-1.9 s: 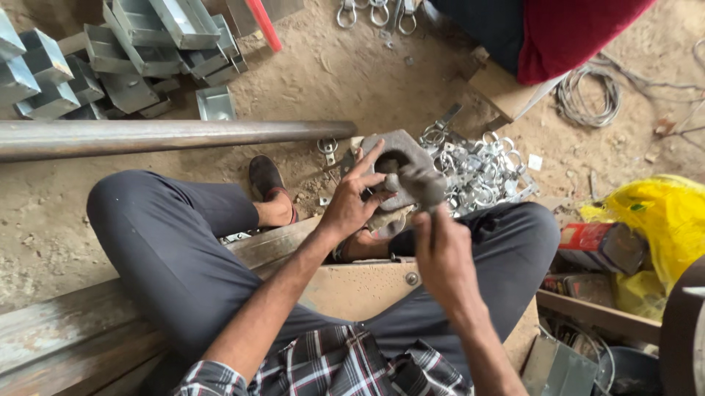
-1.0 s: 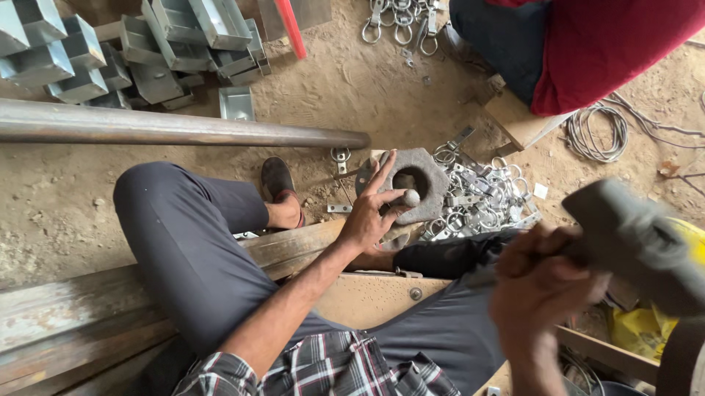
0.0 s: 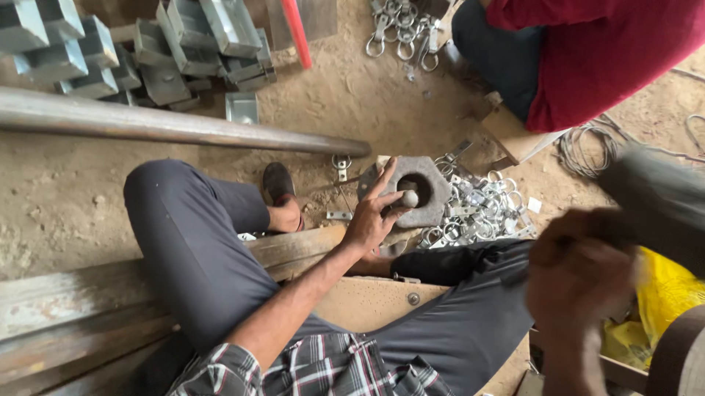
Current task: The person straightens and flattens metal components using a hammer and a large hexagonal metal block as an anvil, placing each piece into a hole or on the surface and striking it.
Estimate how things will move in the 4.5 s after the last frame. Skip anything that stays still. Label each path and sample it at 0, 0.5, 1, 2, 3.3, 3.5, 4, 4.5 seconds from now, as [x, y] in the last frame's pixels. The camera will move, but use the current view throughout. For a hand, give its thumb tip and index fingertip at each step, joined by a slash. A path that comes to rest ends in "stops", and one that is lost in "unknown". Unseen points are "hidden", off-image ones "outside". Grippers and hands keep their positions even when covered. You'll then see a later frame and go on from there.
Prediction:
steel hammer: [622, 225] [493, 220] [454, 227] [638, 261] [465, 218] [465, 216] [461, 217] [453, 214]
long dark bolt punch: [404, 200] [409, 201] [411, 204] [407, 199] [414, 202] [402, 226] [376, 279] [355, 322]
hexagonal metal block: [411, 190] [411, 190] [411, 190] [411, 190] [411, 190] [411, 190] [407, 195] [397, 199]
left hand: [412, 211]/[408, 196] [413, 211]/[410, 197] [416, 208]/[413, 192] [406, 209]/[406, 195] [431, 149]/[413, 188] [412, 215]/[395, 238] [390, 303]/[385, 293] [360, 188]/[358, 180]
right hand: [498, 233]/[496, 235] [487, 228]/[480, 235] [451, 226]/[450, 228] [500, 229]/[497, 236] [438, 213]/[449, 213] [439, 213]/[450, 213] [433, 215]/[448, 206] [427, 217]/[443, 200]

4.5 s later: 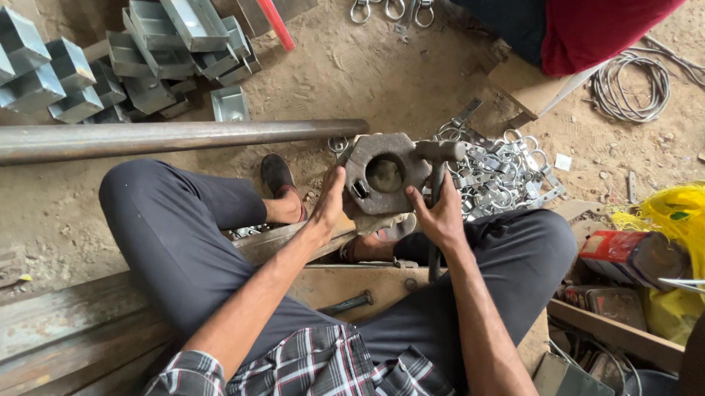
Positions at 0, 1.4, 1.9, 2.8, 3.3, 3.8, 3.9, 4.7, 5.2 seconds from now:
steel hammer: [437, 181] [436, 173] [434, 172] [438, 172] [435, 175] [401, 188] stops
small metal clasp with ring: [359, 189] [360, 192] [361, 190] [363, 184] [366, 181] [368, 175] [367, 174] [372, 177] [370, 178]
left hand: [340, 168]/[343, 160] [357, 199]/[363, 184] [361, 195]/[368, 179] [366, 187]/[376, 177] [359, 198]/[370, 180] [360, 205]/[376, 174] [360, 206]/[376, 173] [362, 204]/[377, 170] [362, 207]/[381, 149]
right hand: [408, 188]/[426, 168] [409, 176]/[426, 176] [409, 175]/[424, 169] [411, 176]/[427, 166] [418, 173]/[430, 161] [394, 202]/[408, 194] [394, 197]/[404, 200] [396, 199]/[405, 204] [394, 199]/[401, 207]

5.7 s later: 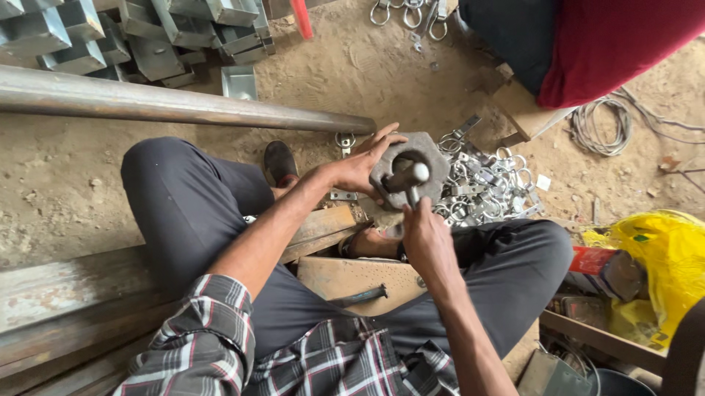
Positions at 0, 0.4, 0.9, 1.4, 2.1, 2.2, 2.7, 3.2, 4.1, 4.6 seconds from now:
steel hammer: [413, 197] [431, 188] [411, 196] [480, 249] [478, 255] stops
small metal clasp with ring: [390, 180] [391, 178] [388, 179] [386, 180] [373, 140] [369, 139] [371, 141] [345, 138] [363, 148] [411, 145]
left hand: [378, 208]/[403, 141] [377, 204]/[397, 172] [378, 206]/[401, 171] [390, 181]/[392, 172] [361, 138]/[373, 128] [364, 142]/[376, 130] [378, 152]/[379, 137] [360, 144]/[361, 135] [372, 154]/[370, 141] [408, 144]/[413, 138]
right hand: [414, 204]/[423, 202] [420, 202]/[426, 206] [411, 205]/[417, 209] [474, 251]/[465, 261] [476, 254]/[462, 268] [476, 254]/[461, 267] [475, 253]/[460, 267] [483, 255]/[465, 267] [479, 257]/[462, 270] [477, 258]/[461, 270]

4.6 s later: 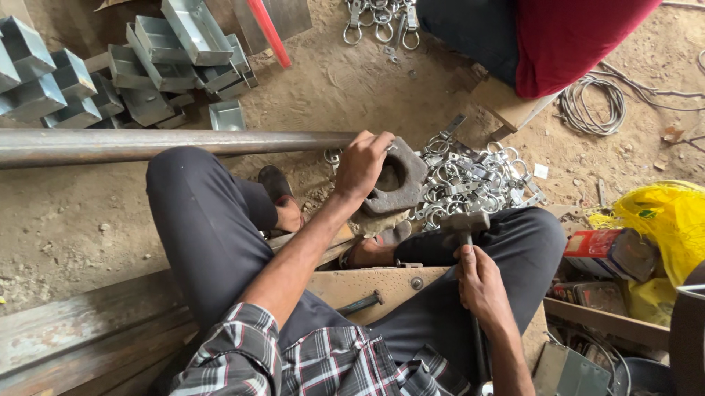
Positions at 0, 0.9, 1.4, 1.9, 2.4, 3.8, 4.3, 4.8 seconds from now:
steel hammer: [467, 246] [465, 245] [438, 170] [404, 155] [434, 132] [430, 135] [435, 163] [513, 250]
small metal clasp with ring: [389, 145] [382, 141] [386, 144] [368, 143] [388, 141] [389, 146] [390, 142] [384, 147]
left hand: [386, 144]/[390, 138] [372, 134]/[372, 125] [383, 159]/[348, 124] [365, 144]/[354, 123] [368, 142]/[355, 123] [361, 142]/[353, 127] [373, 138]/[374, 115] [374, 118]/[386, 118]
right hand: [466, 245]/[454, 260] [462, 252]/[457, 243] [435, 179]/[442, 162] [400, 165]/[404, 142] [424, 145]/[428, 132] [421, 146]/[428, 127] [434, 175]/[440, 155] [507, 262]/[519, 245]

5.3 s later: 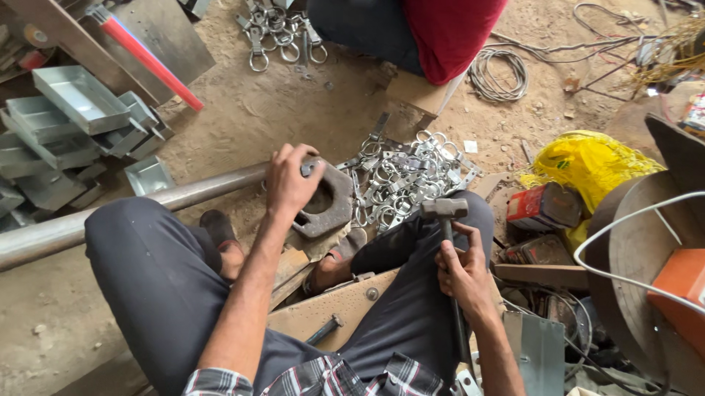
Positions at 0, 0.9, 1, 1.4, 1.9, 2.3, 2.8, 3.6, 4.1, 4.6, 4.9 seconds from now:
steel hammer: [448, 238] [442, 235] [442, 235] [441, 236] [361, 186] [309, 185] [324, 160] [322, 160] [316, 180] [434, 234] [430, 229]
small metal clasp with ring: [308, 167] [298, 165] [298, 164] [299, 168] [302, 168] [293, 172] [301, 168] [302, 166] [296, 172] stops
left hand: [318, 161]/[312, 153] [307, 164]/[304, 157] [306, 164]/[304, 156] [285, 156]/[275, 147] [275, 175]/[283, 174] [274, 176]/[285, 175] [274, 175]/[283, 174] [274, 175]/[284, 174] [281, 173]/[287, 174] [292, 169]/[285, 161] [298, 169]/[295, 164]
right hand: [444, 243]/[450, 225] [438, 241]/[447, 225] [437, 241]/[446, 224] [440, 242]/[445, 222] [363, 202]/[362, 167] [311, 193]/[300, 162] [321, 174]/[315, 142] [322, 173]/[313, 141] [317, 187]/[308, 159] [429, 241]/[436, 210] [428, 241]/[435, 211]

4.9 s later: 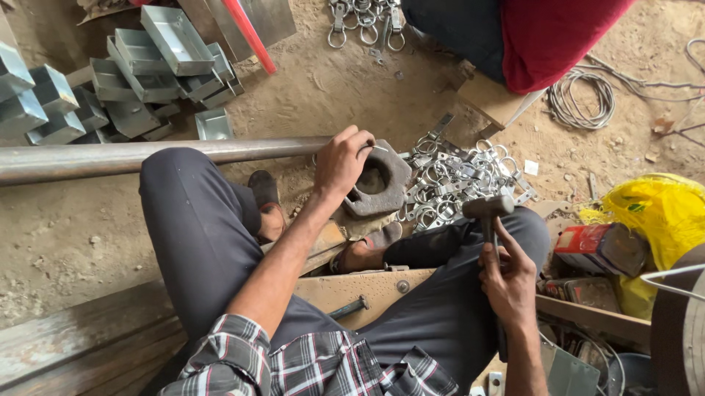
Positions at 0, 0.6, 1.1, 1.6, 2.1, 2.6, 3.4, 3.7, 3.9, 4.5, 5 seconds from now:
steel hammer: [490, 235] [494, 233] [487, 233] [421, 143] [401, 156] [402, 161] [404, 162] [414, 149] [399, 169] [407, 212] [406, 211]
small metal clasp with ring: [369, 146] [377, 149] [381, 148] [383, 146] [382, 147] [383, 146] [386, 146] [388, 146] [388, 145] [388, 143] [343, 119]
left hand: [371, 147]/[369, 142] [367, 152]/[370, 150] [376, 169]/[348, 131] [367, 172]/[341, 145] [367, 172]/[344, 144] [374, 173]/[349, 147] [374, 173]/[347, 147] [371, 171]/[347, 147] [373, 174]/[349, 148] [384, 131]/[369, 116] [339, 112]/[338, 118]
right hand: [486, 247]/[499, 219] [488, 244]/[501, 216] [482, 244]/[493, 214] [418, 164]/[422, 129] [400, 163]/[401, 136] [399, 170]/[399, 145] [401, 173]/[404, 152] [410, 165]/[412, 147] [395, 173]/[398, 154] [405, 218]/[408, 201] [405, 218]/[406, 201]

